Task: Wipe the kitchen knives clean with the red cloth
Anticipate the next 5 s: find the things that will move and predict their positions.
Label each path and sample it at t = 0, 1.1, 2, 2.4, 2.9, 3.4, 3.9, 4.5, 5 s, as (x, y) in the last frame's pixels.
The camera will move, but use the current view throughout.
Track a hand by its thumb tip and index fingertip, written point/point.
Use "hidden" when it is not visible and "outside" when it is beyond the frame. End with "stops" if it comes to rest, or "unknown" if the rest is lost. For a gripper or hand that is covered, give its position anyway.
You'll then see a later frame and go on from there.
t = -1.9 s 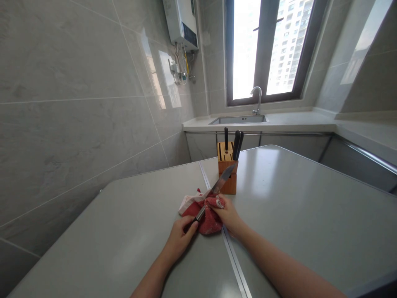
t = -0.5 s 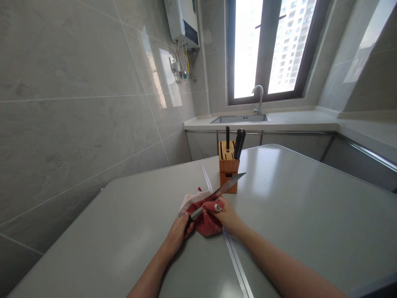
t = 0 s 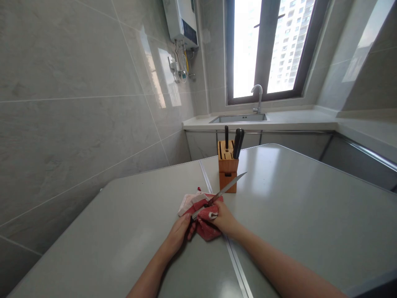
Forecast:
left hand: (191, 213)/(195, 228) (197, 219)/(196, 225) (193, 215)/(195, 233) (194, 216)/(196, 233) (197, 220)/(196, 227) (197, 219)/(196, 229) (191, 214)/(195, 240) (191, 214)/(193, 228) (193, 214)/(194, 231)
right hand: (202, 216)/(201, 207) (200, 219)/(200, 211) (201, 217)/(203, 217) (202, 218)/(205, 220) (201, 217)/(200, 210) (201, 218)/(200, 211) (200, 222)/(200, 216) (200, 221)/(198, 214) (198, 225)/(197, 217)

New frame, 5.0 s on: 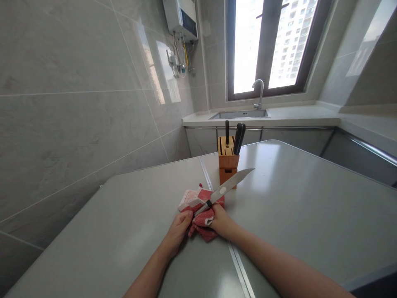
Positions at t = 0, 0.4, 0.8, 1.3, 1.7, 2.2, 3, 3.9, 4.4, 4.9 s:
large kitchen knife with steel and black handle: (221, 192) (214, 186) (202, 183) (198, 182) (203, 183) (215, 186) (221, 191) (224, 195) (223, 196) (223, 198)
left hand: (193, 210)/(194, 226) (193, 211)/(195, 225) (188, 206)/(191, 220) (186, 204)/(189, 218) (190, 206)/(195, 219) (194, 211)/(196, 222) (190, 208)/(197, 223) (188, 207)/(188, 225) (190, 209)/(192, 222) (193, 214)/(192, 216)
right hand: (198, 221)/(197, 213) (199, 218)/(198, 210) (198, 215)/(199, 211) (198, 218)/(198, 212) (197, 218)/(197, 212) (198, 216)/(199, 211) (200, 209)/(202, 213) (201, 212)/(199, 210) (201, 212)/(200, 209) (202, 209)/(200, 205)

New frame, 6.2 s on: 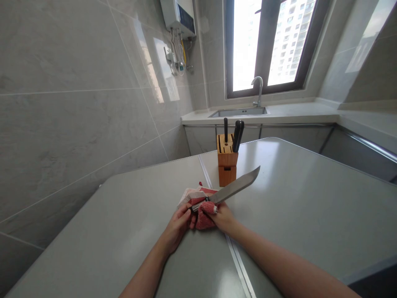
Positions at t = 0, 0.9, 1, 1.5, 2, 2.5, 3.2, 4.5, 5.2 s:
large kitchen knife with steel and black handle: (223, 194) (220, 193) (220, 193) (221, 189) (221, 191) (221, 188) (220, 191) (219, 190) (216, 187)
left hand: (192, 210)/(195, 211) (195, 215)/(190, 213) (194, 215)/(190, 213) (191, 209)/(192, 219) (189, 207)/(195, 221) (196, 216)/(199, 214) (191, 207)/(200, 229) (197, 215)/(198, 215) (194, 208)/(194, 236)
right hand: (202, 206)/(201, 204) (201, 208)/(200, 205) (201, 209)/(199, 204) (200, 212)/(200, 209) (199, 213)/(198, 213) (200, 209)/(199, 209) (199, 209)/(201, 212) (200, 206)/(202, 205) (197, 216)/(199, 209)

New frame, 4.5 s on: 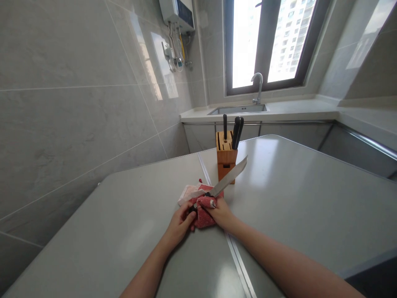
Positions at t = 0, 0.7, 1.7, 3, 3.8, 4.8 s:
large kitchen knife with steel and black handle: (218, 188) (215, 184) (216, 185) (188, 171) (196, 150) (221, 128)
left hand: (196, 212)/(197, 212) (192, 206)/(193, 234) (192, 206)/(198, 221) (171, 194)/(176, 206) (178, 162)/(169, 174) (224, 109)/(211, 119)
right hand: (199, 204)/(201, 202) (195, 214)/(198, 206) (199, 206)/(201, 208) (197, 210)/(199, 209) stops

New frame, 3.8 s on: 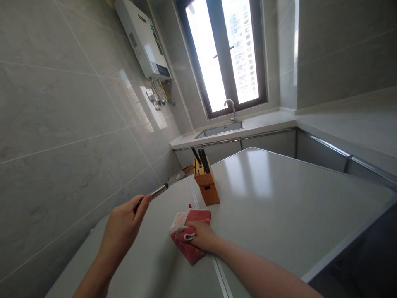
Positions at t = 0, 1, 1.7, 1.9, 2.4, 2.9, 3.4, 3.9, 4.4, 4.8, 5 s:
large kitchen knife with steel and black handle: (169, 183) (189, 159) (191, 167) stops
small black-handled knife: (197, 156) (197, 156) (197, 156) (197, 156) (195, 154) (188, 139) (139, 180) (169, 221) (166, 220) stops
left hand: (151, 199)/(147, 209) (187, 146)/(180, 154) (192, 157)/(186, 158) (195, 156)/(190, 149) (199, 156)/(198, 154) (184, 130)/(184, 129) (122, 178)/(120, 179) (152, 228)/(152, 225) (154, 233)/(154, 227) stops
right hand: (183, 239)/(186, 236) (184, 239)/(185, 235) (184, 240)/(185, 233) (184, 240)/(185, 234) (185, 240)/(186, 237) (185, 240)/(187, 237) (184, 240)/(185, 236) (182, 240)/(183, 235) (182, 241)/(181, 232) (182, 241)/(181, 229) (181, 240)/(182, 224)

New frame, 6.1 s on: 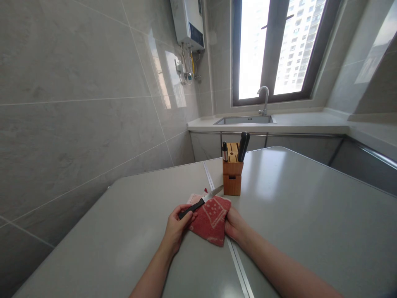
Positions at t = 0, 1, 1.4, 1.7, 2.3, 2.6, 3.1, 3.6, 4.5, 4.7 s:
small black-handled knife: (202, 202) (209, 209) (208, 209) (205, 208) (206, 210) (208, 209) (208, 210) (207, 209) (203, 209) (201, 208)
left hand: (194, 212)/(191, 206) (200, 220)/(200, 215) (199, 217)/(196, 221) (196, 215)/(192, 220) (199, 217)/(195, 221) (200, 218)/(196, 221) (200, 218)/(195, 223) (198, 216)/(195, 221) (192, 211)/(189, 217) (189, 210)/(186, 215)

